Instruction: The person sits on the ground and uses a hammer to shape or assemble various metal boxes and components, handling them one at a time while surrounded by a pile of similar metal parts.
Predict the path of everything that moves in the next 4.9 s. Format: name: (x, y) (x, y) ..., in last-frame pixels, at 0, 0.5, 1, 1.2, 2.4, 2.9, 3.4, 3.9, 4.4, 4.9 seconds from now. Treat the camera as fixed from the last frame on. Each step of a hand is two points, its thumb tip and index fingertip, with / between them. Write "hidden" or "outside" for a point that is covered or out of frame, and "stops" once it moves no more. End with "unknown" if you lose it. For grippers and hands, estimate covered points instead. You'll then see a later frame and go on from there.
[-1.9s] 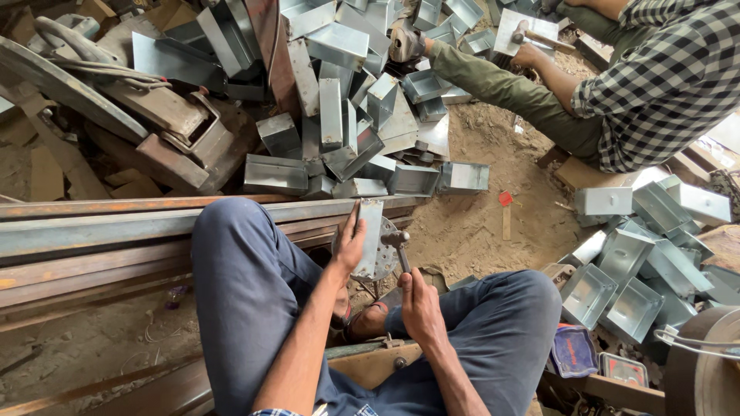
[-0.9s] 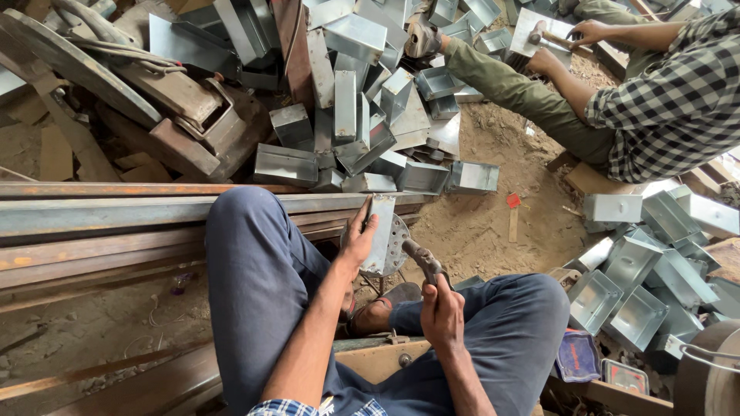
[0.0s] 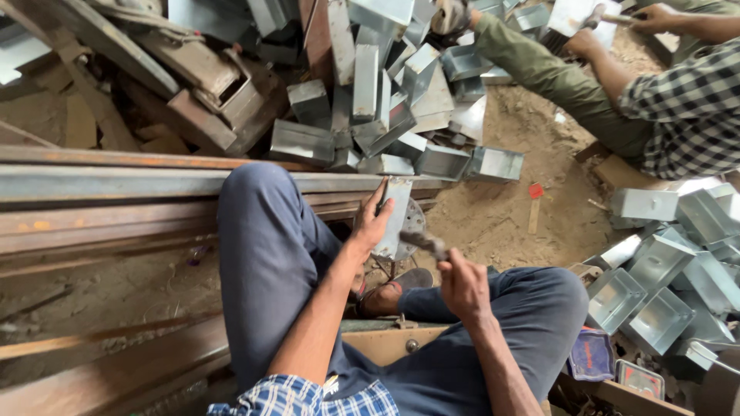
ball-peen hammer: (439, 252) (434, 247) (447, 248) (433, 254) (440, 243) (445, 247) (423, 248) (438, 244) (434, 245) (464, 241)
right hand: (433, 259)/(443, 269) (445, 256)/(446, 251) (453, 254)/(452, 259) (435, 260)/(447, 268) (439, 250)/(443, 250) (445, 251)/(450, 250) (428, 259)/(439, 261) (436, 252)/(445, 251) (443, 258)/(445, 246) (454, 249)/(454, 244)

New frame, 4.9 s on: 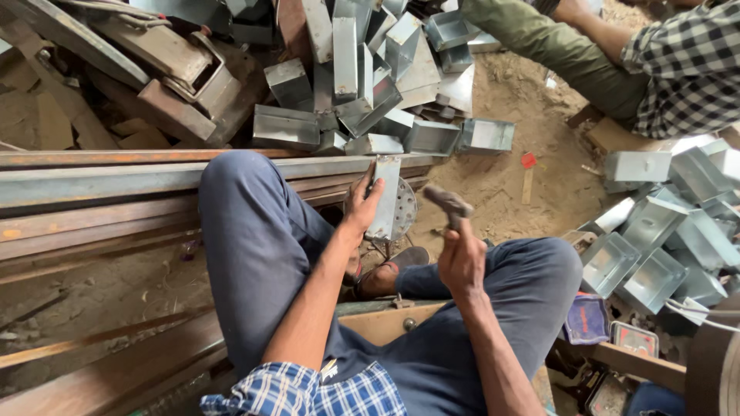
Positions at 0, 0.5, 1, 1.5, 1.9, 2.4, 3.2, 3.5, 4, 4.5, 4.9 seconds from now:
ball-peen hammer: (454, 220) (449, 219) (442, 212) (430, 219) (416, 217) (421, 217) (424, 222) (460, 222) (427, 210) (467, 187) (430, 192)
left hand: (383, 177)/(378, 159) (382, 180)/(376, 163) (383, 179)/(377, 162) (383, 191)/(372, 174) (379, 193)/(365, 177) (372, 185)/(363, 165) (377, 180)/(374, 159) (377, 182)/(373, 160) (380, 182)/(377, 159) (377, 191)/(373, 167) (380, 192)/(376, 169)
right hand: (445, 228)/(445, 223) (442, 224)/(439, 225) (443, 222)/(435, 231) (406, 234)/(421, 240) (386, 240)/(403, 237) (421, 226)/(422, 241) (433, 233)/(433, 235) (457, 227)/(448, 229) (424, 216)/(431, 223) (453, 201)/(444, 213) (430, 202)/(427, 215)

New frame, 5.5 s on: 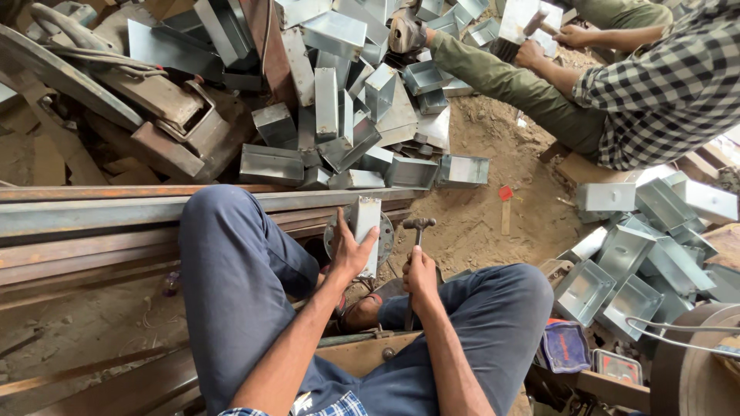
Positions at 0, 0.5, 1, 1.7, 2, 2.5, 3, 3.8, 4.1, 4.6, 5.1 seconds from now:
ball-peen hammer: (417, 243) (424, 243) (417, 251) (406, 250) (400, 245) (405, 241) (452, 200) (467, 228) (390, 238) (386, 217) (382, 192)
galvanized metal box: (367, 235) (366, 238) (344, 205) (353, 203) (352, 204) (347, 207) (362, 210) (367, 209) stops
left hand: (377, 230)/(337, 209) (380, 232)/(338, 211) (371, 227)/(321, 192) (376, 225)/(336, 184) (374, 227)/(335, 187) (369, 229)/(329, 189) (380, 233)/(340, 189) stops
right hand: (418, 246)/(409, 260) (423, 247)/(414, 259) (419, 251)/(409, 263) (404, 252)/(395, 262) (401, 249)/(391, 265) (404, 245)/(397, 261) (449, 222)/(441, 234) (446, 246)/(443, 252) (394, 257)/(397, 263) (385, 228)/(390, 238) (385, 207)/(394, 222)

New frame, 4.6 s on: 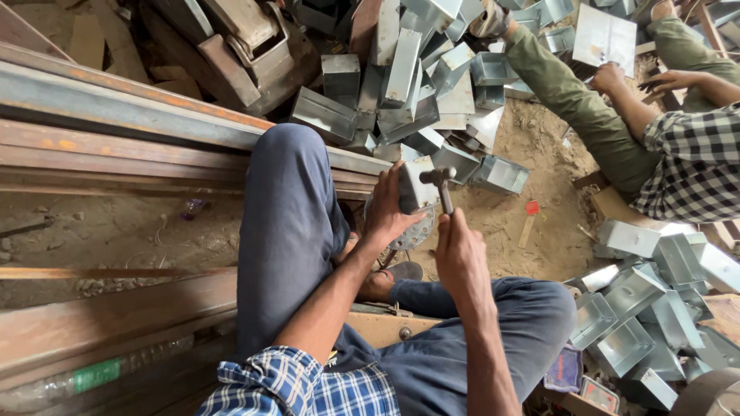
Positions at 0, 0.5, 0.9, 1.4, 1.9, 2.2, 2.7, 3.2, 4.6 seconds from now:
ball-peen hammer: (446, 201) (448, 175) (450, 202) (434, 221) (436, 234) (420, 229) (412, 235) (414, 239) (417, 268)
galvanized metal box: (416, 186) (416, 186) (411, 188) (401, 187) (380, 183) (372, 169) (366, 171) (386, 180) (458, 250)
left hand: (425, 216)/(400, 159) (424, 213)/(396, 159) (419, 217)/(392, 163) (416, 215)/(388, 163) (403, 213)/(369, 169) (401, 199)/(360, 154) (404, 194)/(358, 154) (404, 181)/(383, 162) (420, 271)/(417, 225)
right hand: (443, 212)/(443, 223) (449, 191)/(450, 208) (446, 220)/(447, 233) (431, 235)/(435, 246) (436, 245)/(439, 251) (420, 242)/(444, 223) (406, 252)/(433, 225) (412, 250)/(449, 233) (474, 264)/(468, 269)

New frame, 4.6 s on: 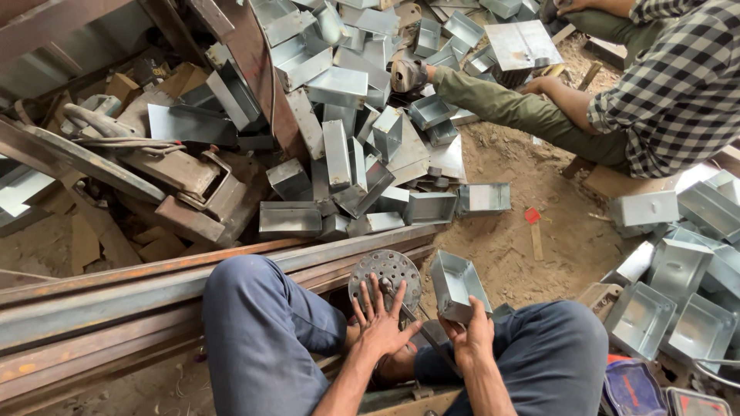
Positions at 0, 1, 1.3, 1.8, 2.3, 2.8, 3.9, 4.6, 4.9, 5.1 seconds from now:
ball-peen hammer: (416, 325) (414, 331) (417, 334) (407, 331) (416, 330) (418, 328) (388, 321) hidden hidden hidden
galvanized metal box: (459, 285) (459, 266) (439, 197) (331, 135) stops
galvanized metal box: (638, 318) (638, 318) (638, 318) (638, 318) (638, 318) (638, 318) hidden hidden hidden (429, 303)
left hand: (421, 327)/(402, 281) (423, 336)/(398, 280) (422, 344)/(403, 288) (401, 323)/(404, 294) (423, 343)/(407, 292) (417, 334)/(399, 285) (364, 311)/(382, 287) (466, 321)/(457, 288) (486, 300)/(453, 289) (441, 295)/(430, 293)
right hand: (473, 298)/(473, 304) (465, 280)/(484, 281) (449, 219)/(473, 206) (344, 153)/(384, 119) (413, 163)/(424, 148) (582, 276)/(602, 267) (549, 295)/(575, 301) (494, 315)/(502, 312) (456, 327)/(457, 321) (444, 319)/(441, 311)

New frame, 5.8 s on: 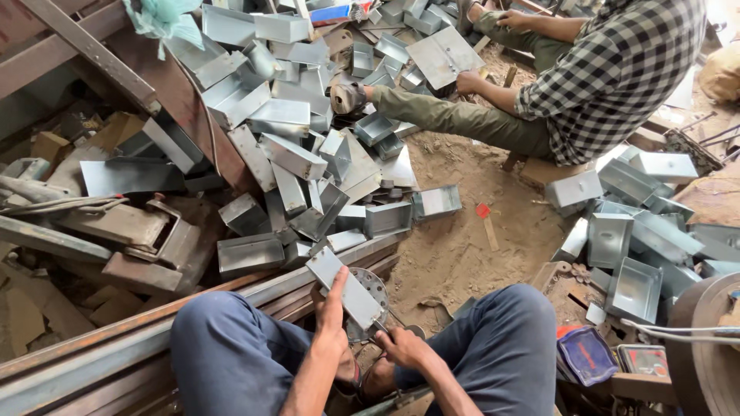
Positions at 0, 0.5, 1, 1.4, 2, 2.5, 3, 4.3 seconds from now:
ball-peen hammer: (387, 335) (444, 311) (441, 298) (441, 296) (446, 312) (525, 338) (455, 302) (430, 295)
galvanized metal box: (345, 287) (406, 307) (397, 295) (394, 298) (394, 294) (394, 292) stops
left hand: (345, 273)/(331, 272) (426, 305)/(395, 278) (404, 317)/(383, 275) (381, 300)/(384, 280) (381, 299)/(382, 280) (385, 304)/(382, 274) (379, 301)/(379, 280) (382, 296)/(377, 278)
right hand: (382, 331)/(390, 341) (442, 327)/(441, 339) (442, 313)/(439, 322) (442, 315)/(440, 323) (444, 326)/(449, 335) (474, 326)/(465, 330) (455, 323)/(454, 330) (431, 320)/(438, 324)

